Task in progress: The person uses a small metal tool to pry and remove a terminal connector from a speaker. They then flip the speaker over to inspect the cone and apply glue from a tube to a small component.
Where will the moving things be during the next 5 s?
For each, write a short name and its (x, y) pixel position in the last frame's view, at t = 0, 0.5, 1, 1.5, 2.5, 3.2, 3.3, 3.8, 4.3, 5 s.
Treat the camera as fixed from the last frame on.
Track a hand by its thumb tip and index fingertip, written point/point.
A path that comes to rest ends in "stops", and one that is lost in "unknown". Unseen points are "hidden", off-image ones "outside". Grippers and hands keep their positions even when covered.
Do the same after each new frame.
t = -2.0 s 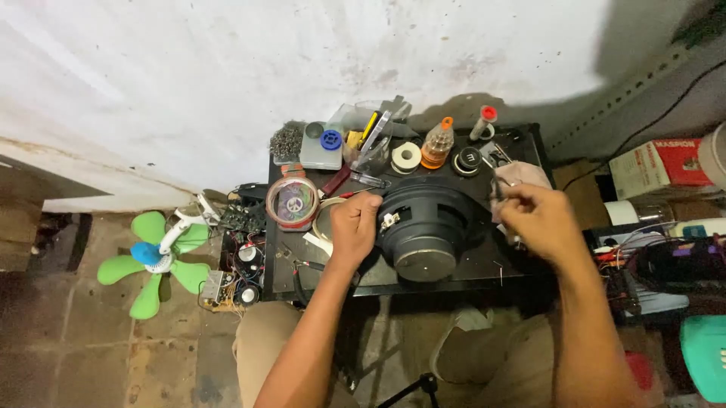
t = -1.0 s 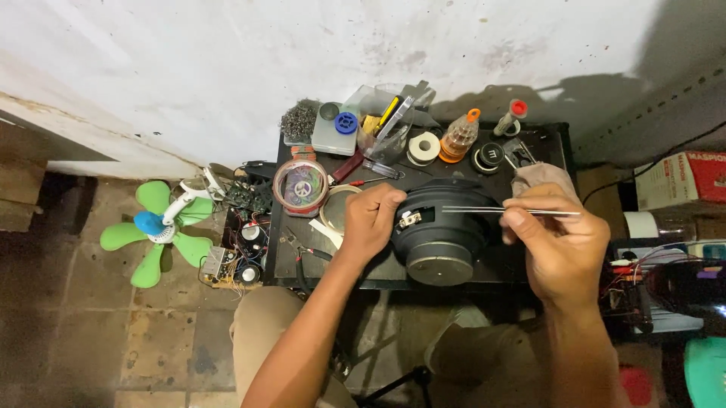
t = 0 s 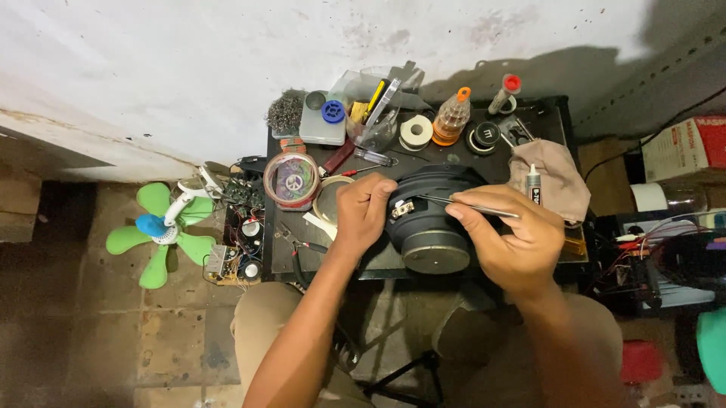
metal tweezers: (467, 205) (462, 205) (463, 205) (460, 209) (460, 209) (461, 212) (462, 212) (460, 218) (457, 222) (457, 225)
right hand: (452, 201)/(457, 203) (447, 198)/(450, 198) (447, 196)/(448, 198) (442, 198)/(444, 199) (442, 197)/(441, 201) (444, 201)/(444, 203) (444, 201)/(445, 203) (443, 209)/(444, 213) stops

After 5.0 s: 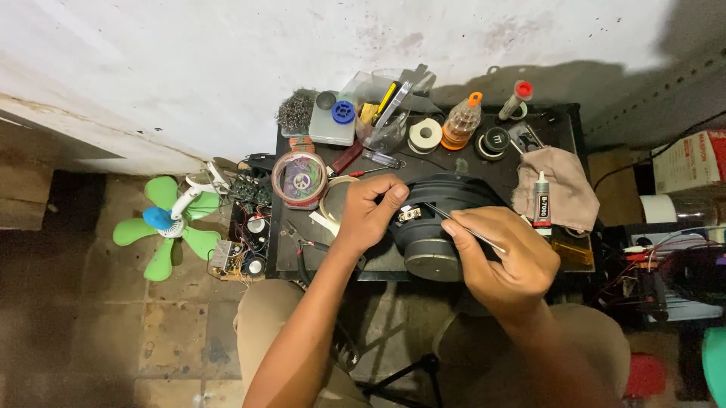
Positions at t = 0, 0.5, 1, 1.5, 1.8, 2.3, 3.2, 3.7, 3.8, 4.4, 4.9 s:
metal tweezers: (465, 229) (466, 227) (466, 228) (466, 227) (467, 228) (468, 226) (514, 214) (495, 220) (482, 226) (460, 237) (457, 241)
right hand: (448, 215)/(451, 221) (449, 213)/(450, 219) (447, 215)/(449, 221) (449, 214)/(451, 220) (450, 216)/(454, 221) (452, 215)/(451, 219) (514, 212)/(511, 208) (475, 218)/(482, 211) (458, 225)/(466, 222) (443, 224)/(442, 224) (441, 226)/(439, 226)

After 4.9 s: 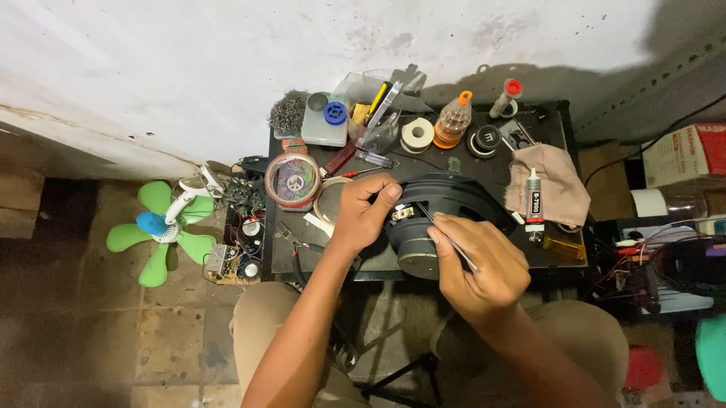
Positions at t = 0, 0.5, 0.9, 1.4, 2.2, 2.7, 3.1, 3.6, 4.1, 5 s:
right hand: (432, 223)/(431, 224) (436, 222)/(434, 220) (436, 222)/(432, 221) (439, 221)/(431, 221) (441, 221)/(437, 220) (440, 219)/(432, 220) (438, 219)/(429, 220) (439, 220)/(429, 221) (432, 225)/(421, 231) (437, 231)/(417, 234)

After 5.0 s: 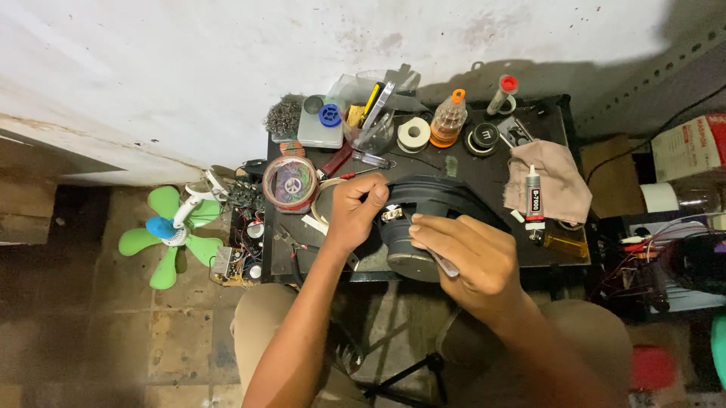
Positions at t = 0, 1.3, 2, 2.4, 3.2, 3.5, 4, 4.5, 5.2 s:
metal tweezers: (433, 247) (450, 208) (456, 209) (458, 207) (465, 200) (462, 185) (448, 181) (446, 182) (454, 204)
left hand: (385, 179)/(385, 206) (377, 189)/(390, 181) (387, 216)/(394, 208) (387, 219)/(390, 216) (380, 223)/(384, 207) (383, 224)/(386, 207) (384, 226)/(389, 207) (389, 225)/(403, 214) (394, 227)/(404, 207)
right hand: (423, 231)/(404, 234) (432, 199)/(431, 206) (434, 206)/(436, 212) (438, 206)/(438, 210) (445, 201)/(445, 205) (439, 187)/(441, 193) (432, 187)/(433, 193) (430, 189)/(428, 194) (440, 207)/(441, 199)

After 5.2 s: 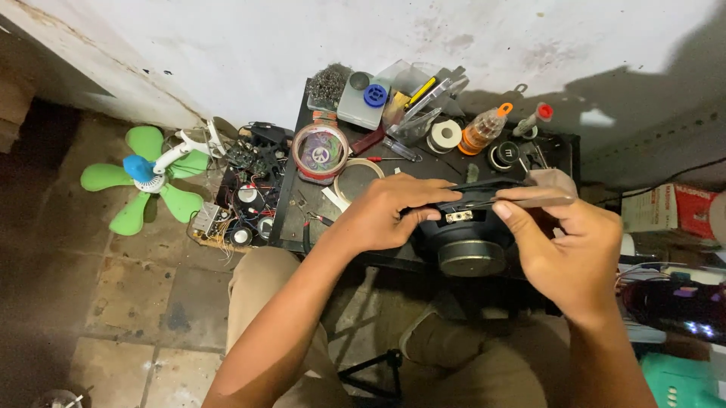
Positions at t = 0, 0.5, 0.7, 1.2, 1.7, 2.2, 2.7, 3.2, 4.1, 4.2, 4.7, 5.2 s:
black oval speaker: (472, 227) (471, 221) (470, 220) (467, 222) (468, 220) (468, 217) (475, 216) (471, 211) (484, 212) (483, 211) (476, 209) (469, 217)
metal tweezers: (517, 201) (494, 202) (494, 193) (488, 187) (496, 186) (497, 185) (535, 180) (535, 181) (553, 178) stops
white paper strip: hidden hidden hidden hidden hidden hidden hidden hidden (453, 211) (451, 212) (461, 202) (422, 184)
left hand: (439, 213)/(458, 196) (436, 209)/(455, 191) (436, 209)/(455, 191) (439, 209)/(456, 194) (438, 208)/(454, 197) (442, 210)/(452, 205) (445, 215)/(450, 213) (445, 212)/(451, 210) (446, 204)/(442, 211) (450, 205)/(442, 212) (446, 199)/(441, 201) (392, 179)/(397, 182)
right hand: (501, 202)/(505, 194) (481, 197)/(483, 201) (484, 188)/(482, 194) (478, 178)/(478, 184) (492, 182)/(489, 180) (487, 185)/(486, 180) (535, 178)/(534, 175) (539, 179)/(533, 177) (558, 171)/(547, 170) (557, 170)/(547, 169) (553, 170)/(544, 168) (558, 177)/(551, 174)

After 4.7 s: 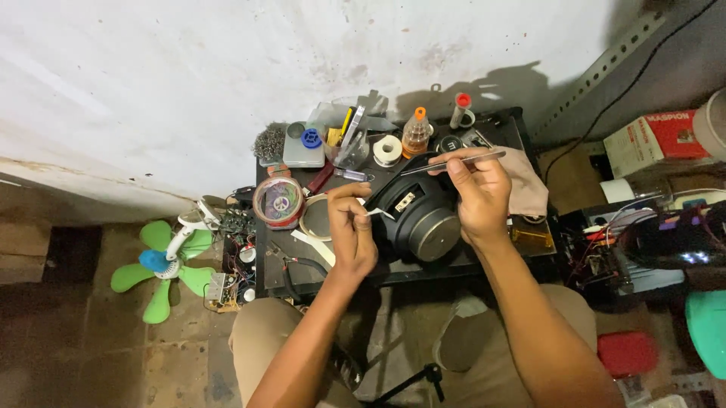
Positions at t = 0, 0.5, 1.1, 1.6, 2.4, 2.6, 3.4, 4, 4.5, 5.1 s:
black oval speaker: (420, 210) (416, 218) (408, 218) (408, 218) (413, 220) (421, 216) (421, 216) (425, 217) (423, 217) (409, 228)
metal tweezers: (453, 163) (458, 164) (485, 156) (487, 222) hidden hidden hidden hidden hidden hidden
white paper strip: (380, 212) (348, 206) (339, 201) (336, 202) (344, 203) (341, 205) (365, 354) hidden hidden hidden
left hand: (361, 214)/(366, 216) (319, 210)/(329, 210) (315, 204)/(316, 203) (314, 202)/(318, 201) (318, 203)/(322, 201) (316, 206)/(322, 203) (351, 358)/(361, 352) (298, 246)/(288, 246) (285, 252)/(285, 252) (357, 319)/(361, 305)
right hand: (452, 158)/(448, 158) (460, 162)/(457, 161) (487, 154)/(483, 153) (473, 239)/(479, 234) (455, 183)/(451, 177) (460, 178)/(458, 174) (465, 173)/(462, 172) (471, 173)/(467, 170) (466, 173)/(463, 169) (452, 182)/(446, 182)

